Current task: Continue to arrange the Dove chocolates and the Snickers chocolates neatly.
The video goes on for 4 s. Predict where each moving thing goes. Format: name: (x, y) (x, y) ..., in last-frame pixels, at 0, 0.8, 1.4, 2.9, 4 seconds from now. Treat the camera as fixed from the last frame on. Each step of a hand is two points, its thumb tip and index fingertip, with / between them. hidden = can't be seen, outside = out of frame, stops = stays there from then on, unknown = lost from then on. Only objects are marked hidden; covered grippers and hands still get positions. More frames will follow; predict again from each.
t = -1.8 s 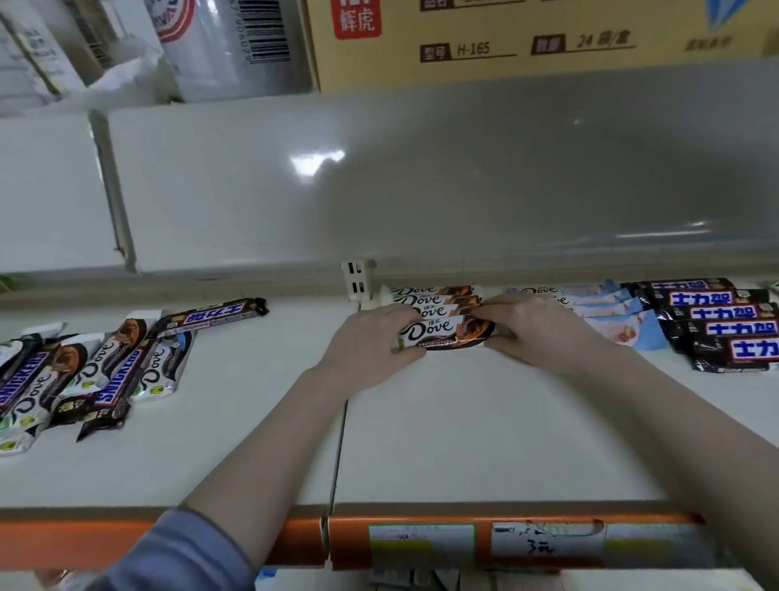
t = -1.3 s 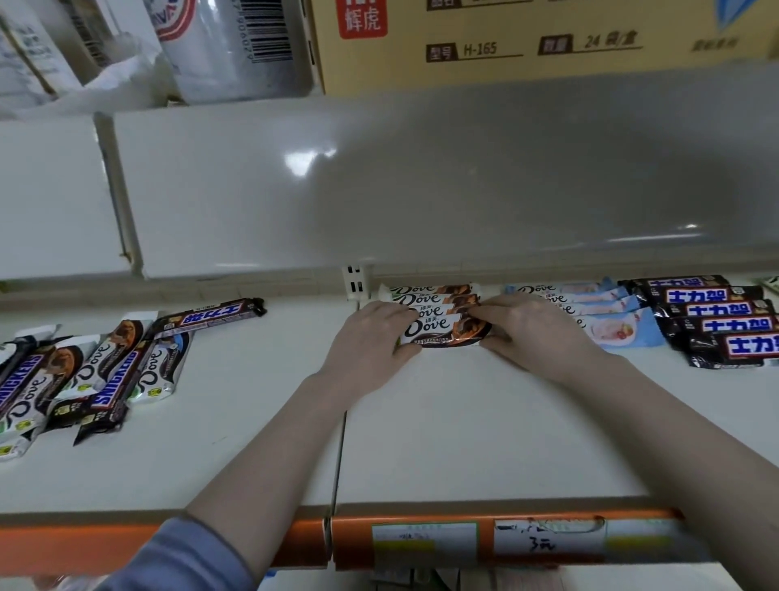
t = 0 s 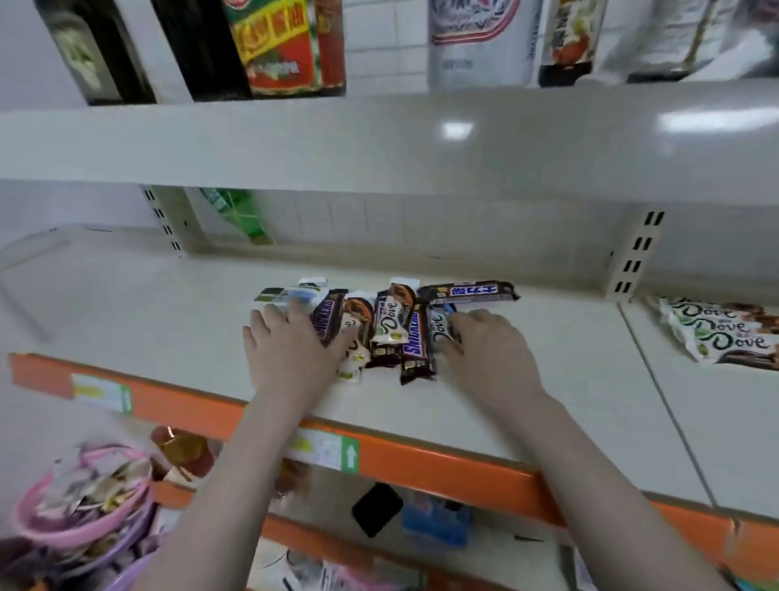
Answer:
brown and white Dove bar: (393, 313) (395, 310) (398, 321) (582, 373) outside
Snickers bar: (326, 314) (328, 322) (329, 330) (440, 357) outside
blue and white Dove bar: hidden hidden hidden (410, 330) outside
left hand: (352, 327)/(286, 298) (340, 320)/(303, 334) (349, 322)/(324, 322) (444, 349)/(448, 333) outside
right hand: (441, 332)/(449, 324) (405, 325)/(399, 317) (397, 345)/(412, 337) (561, 412)/(561, 372) outside

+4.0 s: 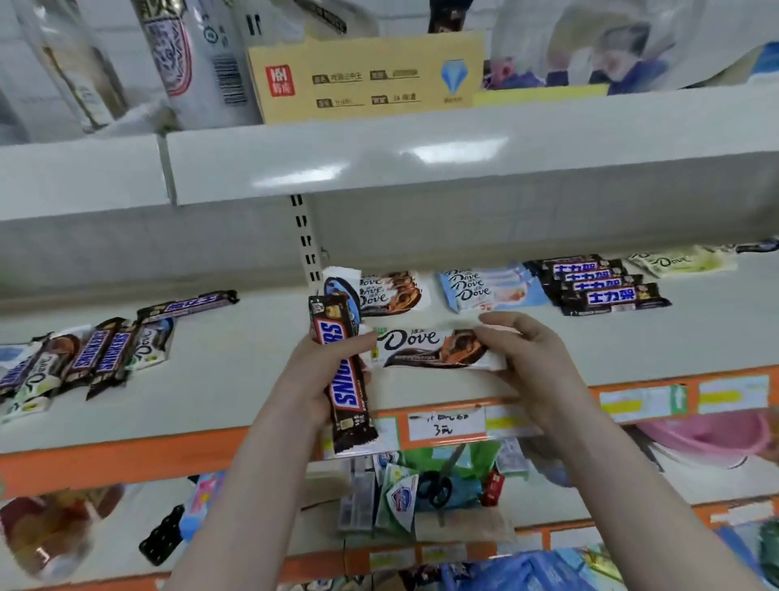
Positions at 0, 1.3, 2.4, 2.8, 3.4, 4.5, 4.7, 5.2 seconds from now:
brown and white Dove bar: (435, 346) (384, 314) stops
Snickers bar: (342, 372) (323, 336) (355, 335) (499, 307) (632, 313) (610, 325) (613, 317) (603, 317)
blue and white Dove bar: (346, 305) (313, 287) (321, 280) (447, 286) (585, 284) (571, 299) (549, 290) (545, 285)
left hand: (382, 343)/(361, 336) (341, 319)/(334, 315) (334, 283)/(355, 292) (494, 272)/(482, 271) (624, 279)/(609, 272) (601, 335)/(594, 308) (592, 312)/(565, 297) (586, 305)/(551, 289)
right hand: (474, 327)/(475, 319) (414, 318)/(406, 295) (413, 318)/(411, 310) (528, 336)/(520, 305) (668, 320)/(682, 308) (653, 300)/(651, 299) (657, 298)/(663, 302) (647, 296)/(650, 289)

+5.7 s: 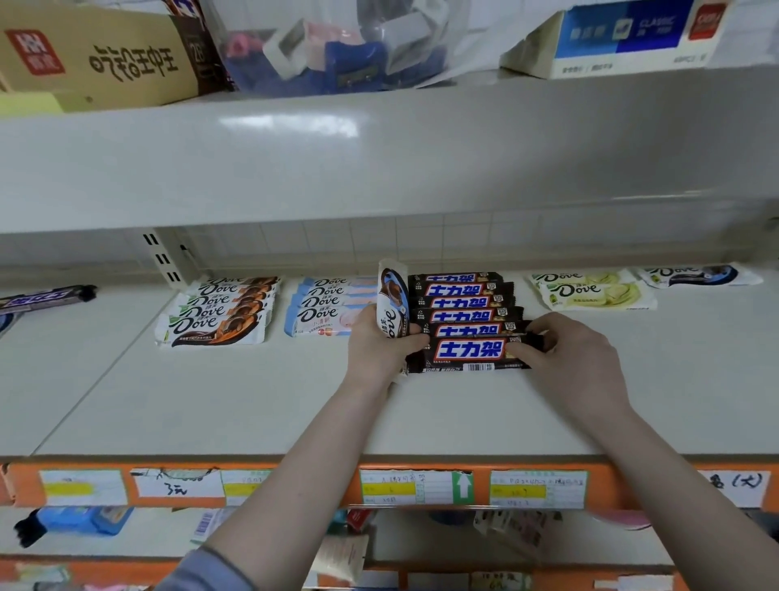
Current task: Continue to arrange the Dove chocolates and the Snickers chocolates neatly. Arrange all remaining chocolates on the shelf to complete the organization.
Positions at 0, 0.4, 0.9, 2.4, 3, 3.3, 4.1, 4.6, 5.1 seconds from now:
Snickers bar: (471, 352) (470, 352) hidden (489, 352) (489, 352) (489, 352) (489, 352) (489, 352) hidden
blue and white Dove bar: (392, 311) (375, 306) (455, 367) (711, 295) (714, 283) (718, 284) (726, 289) (726, 289) hidden
left hand: (426, 337)/(407, 313) (385, 324)/(387, 309) (457, 393)/(459, 378) (705, 310)/(683, 280) (700, 296)/(681, 276) (698, 298)/(674, 282) (658, 318)/(629, 289) (318, 467)/(283, 410) outside
right hand: (508, 338)/(525, 326) (520, 325)/(522, 317) (505, 338)/(497, 321) (754, 305)/(737, 294) (753, 289)/(744, 284) (766, 291)/(762, 265) (753, 326)/(744, 320) (418, 443)/(444, 406) outside/(20, 422)

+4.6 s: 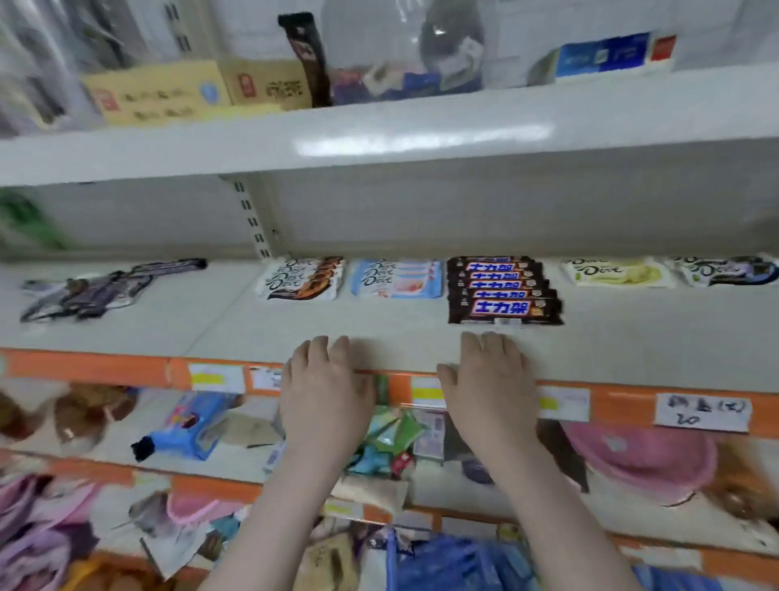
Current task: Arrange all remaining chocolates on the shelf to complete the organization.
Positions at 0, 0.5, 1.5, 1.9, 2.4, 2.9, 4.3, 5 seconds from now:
Snickers bar: (167, 267) (167, 267) (152, 274) (126, 295) (117, 298) (112, 302) (92, 312) (372, 326)
Snickers bar: hidden (39, 296) (39, 296) (34, 296) (51, 297) (54, 311) outside (239, 330)
brown and white Dove bar: hidden (49, 302) (49, 302) (52, 302) hidden hidden (11, 316) (260, 331)
blue and white Dove bar: hidden hidden hidden hidden hidden hidden (17, 313) (268, 327)
left hand: (366, 371)/(343, 333) (34, 378)/(14, 351) (80, 302)/(41, 298) (63, 305)/(31, 299) (61, 298)/(39, 295) (75, 304)/(58, 312) (19, 305)/(32, 307) (271, 316)/(276, 305)
right hand: (441, 359)/(462, 339) (137, 356)/(165, 334) (139, 271)/(165, 271) (106, 293)/(129, 297) (100, 298)/(119, 294) (95, 300)/(116, 300) (80, 305)/(75, 303) (359, 323)/(372, 317)

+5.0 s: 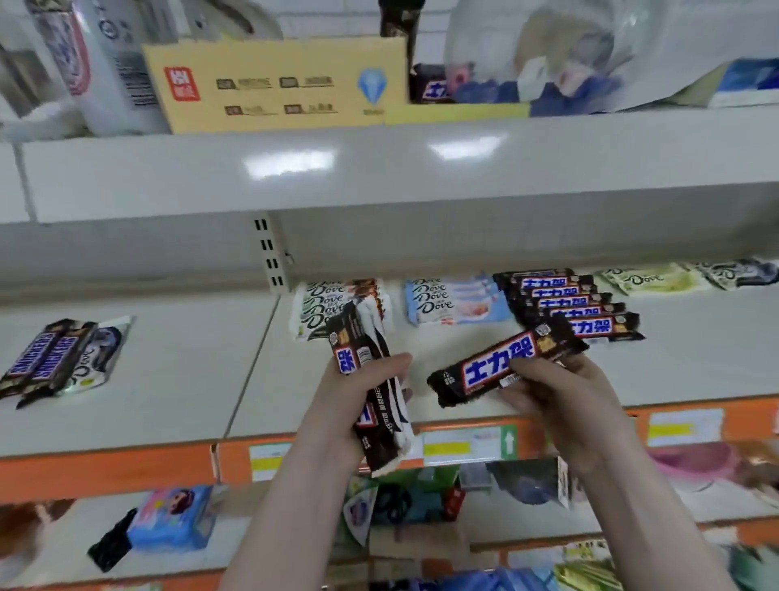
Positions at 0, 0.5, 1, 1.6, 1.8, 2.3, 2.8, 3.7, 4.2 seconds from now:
Snickers bar: (506, 362) (537, 368) (639, 355) (599, 350) (590, 348) (576, 343) (577, 340) (585, 341) hidden
Snickers bar: (360, 388) (421, 385) (556, 361) (551, 366) (547, 357) (531, 348) (530, 348) (523, 346) (534, 342)
brown and white Dove bar: (388, 385) (449, 386) (585, 370) (576, 372) (571, 366) (555, 359) (555, 358) (549, 349) (563, 351)
blue and white Dove bar: (399, 380) (460, 380) hidden hidden hidden hidden hidden (559, 331) (595, 325)
left hand: (412, 367)/(394, 349) (473, 376)/(454, 349) (602, 352)/(582, 328) (592, 358)/(565, 338) (585, 348)/(558, 331) (574, 341)/(538, 328) (572, 339)/(536, 326) (565, 325)/(537, 321) (576, 323)/(558, 316)
right hand: (503, 362)/(510, 352) (571, 366)/(575, 359) (697, 359)/(708, 340) (659, 345)/(650, 320) (645, 342)/(638, 324) (629, 336)/(621, 318) (627, 341)/(619, 314) (624, 327)/(617, 316) (623, 341)/(621, 338)

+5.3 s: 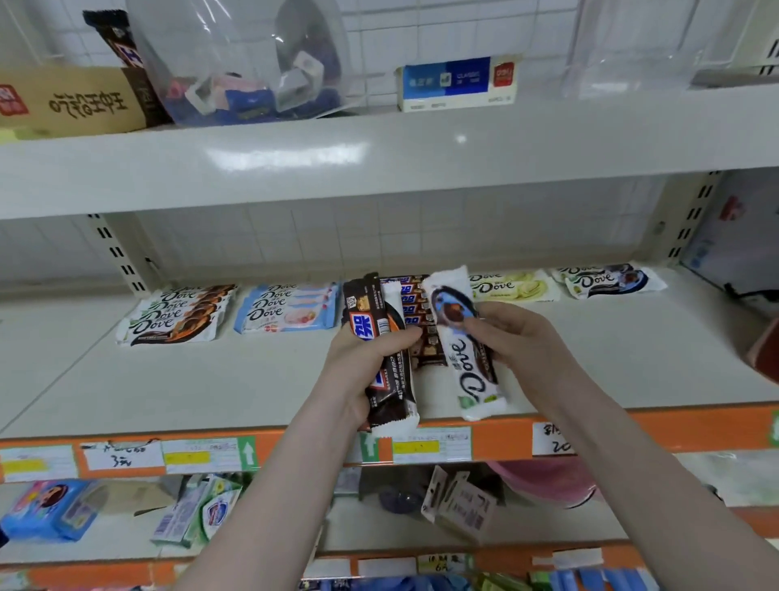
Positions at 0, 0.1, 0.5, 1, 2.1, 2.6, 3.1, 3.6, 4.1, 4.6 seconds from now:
Snickers bar: (375, 350) (383, 340) (412, 305) (513, 312) (539, 321) (534, 321) (532, 322) (531, 322) (574, 322) (529, 328)
brown and white Dove bar: (402, 359) (412, 354) (439, 324) (538, 326) (567, 328) (563, 326) (563, 328) (561, 326) (605, 330) (584, 316)
blue and white Dove bar: (464, 344) (472, 355) (490, 330) (604, 291) (623, 298) (610, 292) (607, 290) (608, 290) hidden hidden
left hand: (422, 337)/(412, 318) (431, 323)/(420, 307) (460, 295)/(442, 286) (559, 310)/(538, 294) (578, 306)/(564, 302) (569, 300)/(562, 301) (563, 299)/(560, 301) (558, 300)/(562, 301) (624, 324)/(610, 306) (572, 327)/(554, 305)
right hand: (459, 324)/(453, 314) (457, 331)/(457, 324) (478, 324)/(475, 315) (606, 296)/(620, 296) (631, 306)/(625, 281) (620, 301)/(631, 286) (627, 293)/(632, 285) (619, 292)/(617, 284) (612, 270)/(601, 269) (620, 279)/(611, 262)

